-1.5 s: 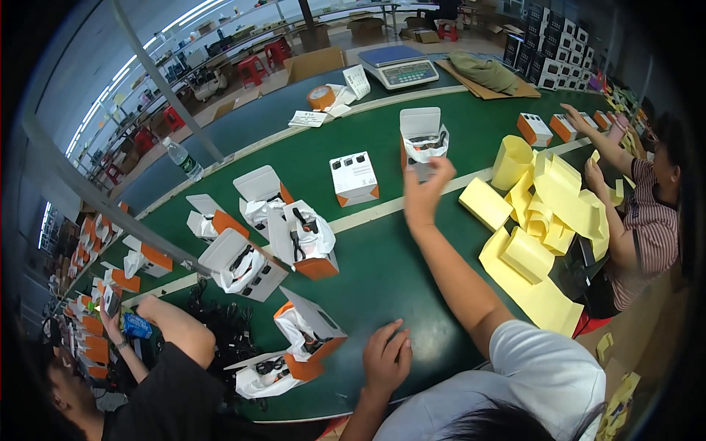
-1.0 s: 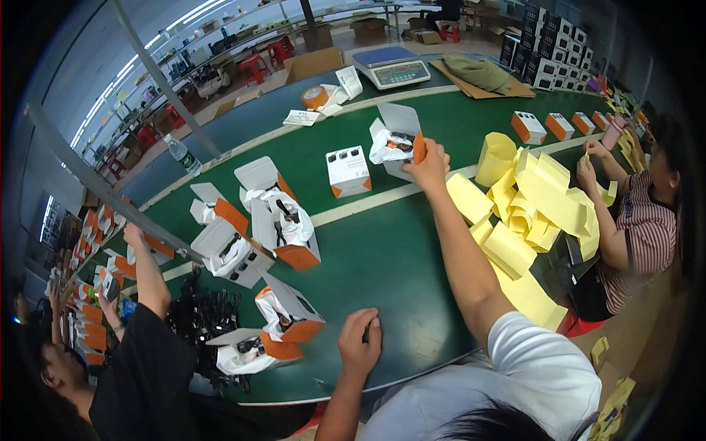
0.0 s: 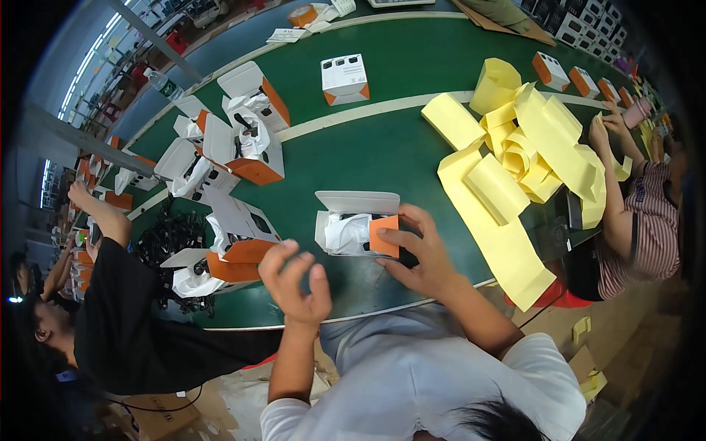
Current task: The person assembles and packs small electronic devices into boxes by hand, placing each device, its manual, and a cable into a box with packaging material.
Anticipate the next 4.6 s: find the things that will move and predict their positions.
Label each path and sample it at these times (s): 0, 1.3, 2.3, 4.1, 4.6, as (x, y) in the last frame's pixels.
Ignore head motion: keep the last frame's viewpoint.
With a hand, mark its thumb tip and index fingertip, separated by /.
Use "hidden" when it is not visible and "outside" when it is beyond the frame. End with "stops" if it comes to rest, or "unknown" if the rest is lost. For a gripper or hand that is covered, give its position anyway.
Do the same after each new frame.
white and orange product box: (357, 226) (356, 237) (359, 156) (345, 81) (345, 81)
white and orange product box: (254, 95) (254, 95) (254, 95) (336, 217) (336, 221)
left hand: (318, 266)/(308, 248) (353, 262)/(361, 245) (364, 242)/(339, 215) (359, 249)/(351, 224) (327, 236)/(322, 214)
right hand: (382, 262)/(384, 232) (384, 262)/(376, 234) (390, 166)/(394, 134) (380, 254)/(379, 224) (374, 238)/(373, 200)

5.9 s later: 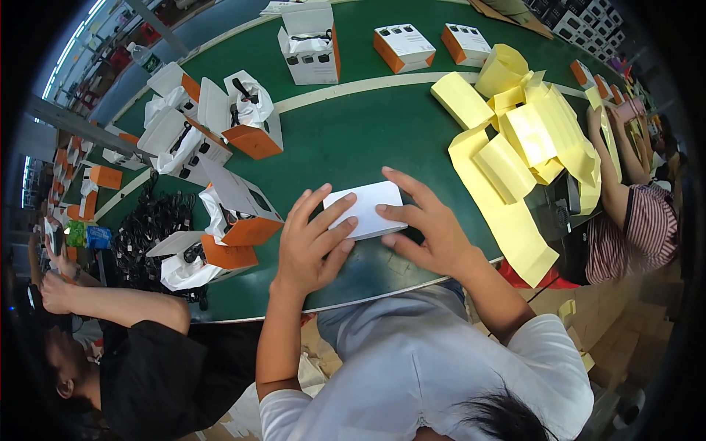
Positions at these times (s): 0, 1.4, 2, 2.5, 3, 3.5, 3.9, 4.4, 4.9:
white and orange product box: (365, 211) (276, 63) (300, 61) stops
white and orange product box: (310, 49) (310, 49) (361, 29) (363, 188) (365, 196) (365, 212) (367, 218) (371, 209) (369, 207)
left hand: (354, 242)/(354, 222) (355, 222)/(361, 207) (344, 213)/(344, 198) (357, 222)/(361, 206) (351, 192)/(341, 148) (349, 225)/(353, 194) (348, 236)/(362, 204) (360, 232)/(360, 208) (365, 238)/(363, 215)
right hand: (390, 235)/(380, 211) (284, 48)/(292, 37) (371, 66)/(396, 31) (384, 224)/(387, 188) (388, 203)/(388, 148) (394, 216)/(377, 183) (392, 232)/(372, 199) (394, 229)/(376, 205) (394, 235)/(376, 207)

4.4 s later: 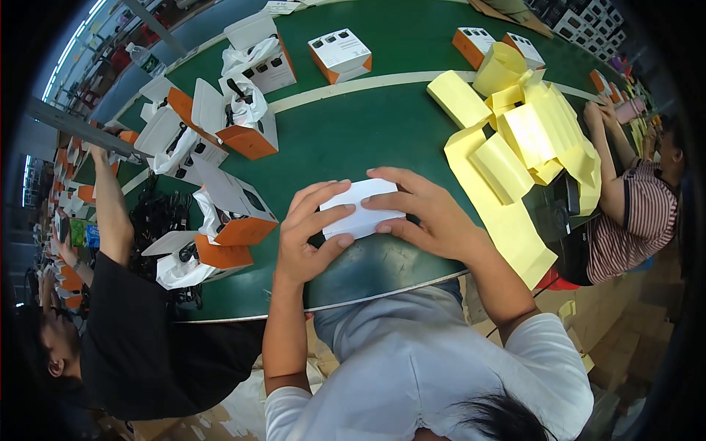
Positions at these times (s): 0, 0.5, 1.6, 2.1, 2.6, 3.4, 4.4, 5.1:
white and orange product box: (362, 208) (360, 207) (360, 210) (359, 199) (373, 180) (349, 46) (362, 47) (362, 47)
white and orange product box: (260, 55) (260, 55) (260, 55) (260, 55) (309, 42) (319, 214) (332, 209) (326, 204)
left hand: (353, 232)/(354, 208) (358, 238)/(356, 215) (366, 240)/(368, 226) (355, 220)/(331, 182) (332, 68)/(292, 45) (336, 233)/(320, 204) (356, 232)/(345, 208) (308, 250)/(300, 234)
right hand: (387, 229)/(370, 205) (388, 235)/(369, 207) (385, 242)/(371, 203) (390, 218)/(386, 169) (381, 214)/(412, 158) (352, 67)/(388, 37) (367, 233)/(369, 193) (362, 232)/(352, 210)

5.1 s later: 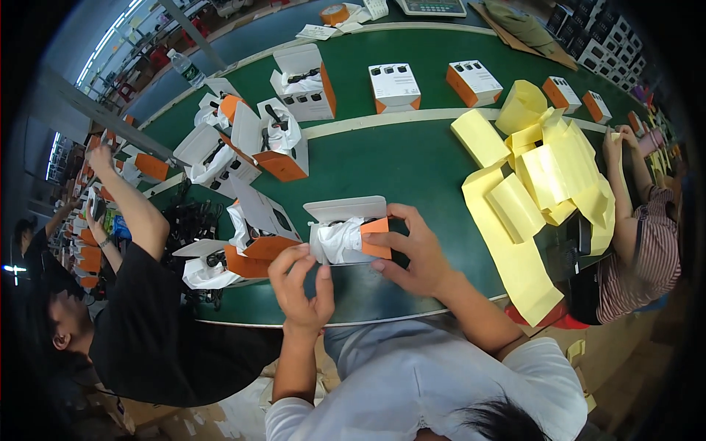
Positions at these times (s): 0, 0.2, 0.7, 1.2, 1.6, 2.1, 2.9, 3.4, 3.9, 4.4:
white and orange product box: (349, 234) (348, 228) (342, 242) (344, 253) (346, 252) (347, 249) (354, 248) (343, 207) (377, 117) (429, 75)
white and orange product box: (304, 85) (304, 85) (304, 85) (304, 85) (304, 85) (304, 85) (304, 85) (304, 85) (464, 7) (496, 89)
white and orange product box: (222, 106) (222, 106) (222, 106) (222, 106) (222, 106) (222, 106) (222, 106) (222, 106) (222, 106) (331, 69)
left hand: (329, 269)/(324, 254) (351, 270)/(355, 256) (336, 229)/(311, 203) (354, 266)/(357, 242) (349, 264)/(358, 247) (351, 265)/(359, 250) (368, 268)/(368, 254) (361, 226)/(311, 194) (375, 135)/(345, 119) (349, 98)/(310, 98)
right hand: (380, 259)/(372, 238) (380, 251)/(374, 237) (385, 250)/(380, 221) (376, 268)/(370, 240) (382, 265)/(372, 245) (390, 261)/(374, 242) (385, 270)/(375, 250) (398, 116)/(440, 79) (430, 67)/(463, 64) (435, 153)/(475, 143)

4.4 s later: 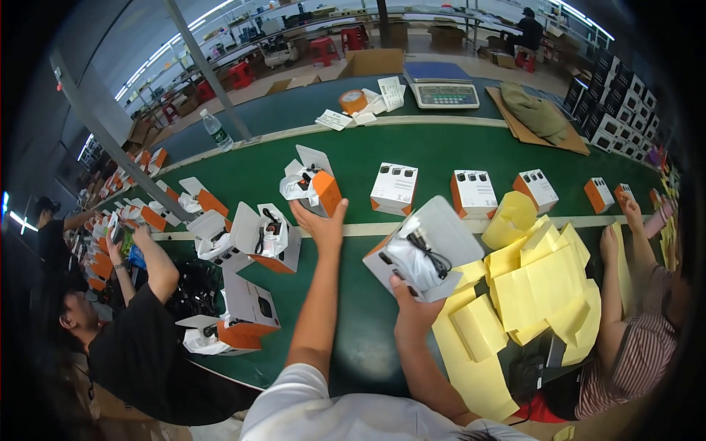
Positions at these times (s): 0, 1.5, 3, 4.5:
white and orange product box: (421, 254) (319, 382) (339, 382) (376, 190)
white and orange product box: (311, 185) (269, 279) (269, 279) (333, 324)
left hand: (339, 200)/(302, 198) (344, 376)/(347, 365) (341, 381)/(344, 372) (333, 366)/(321, 353)
right hand: (394, 277)/(443, 261) (364, 379)/(371, 357) (367, 387)/(355, 373) (355, 348)/(367, 303)

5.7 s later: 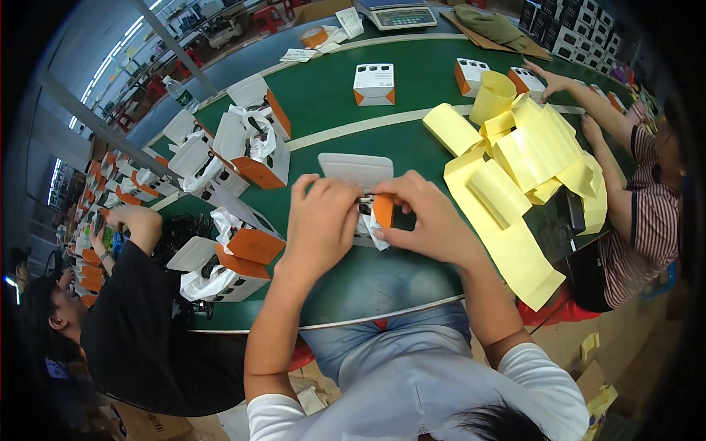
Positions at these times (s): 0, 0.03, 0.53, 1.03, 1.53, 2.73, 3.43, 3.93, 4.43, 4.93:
white and orange product box: (360, 202) (361, 201) (364, 198) (360, 194) (358, 195) (362, 188) (354, 198) (355, 209) stops
left hand: (350, 207)/(359, 191) (353, 207)/(361, 192) (353, 218)/(374, 193) (357, 224)/(360, 214) (359, 222)/(376, 204) (341, 208)/(327, 186) (348, 221)/(341, 197) (352, 239)/(357, 219) (357, 255)/(359, 232) (365, 245)/(363, 232)
right hand: (390, 230)/(381, 192) (390, 231)/(382, 192) (386, 240)/(391, 198) (385, 240)/(390, 197) (389, 243)/(404, 203) (378, 240)/(386, 208) (388, 223)/(397, 181) (383, 241)/(380, 207) (386, 248)/(373, 218) (383, 249)/(371, 230)

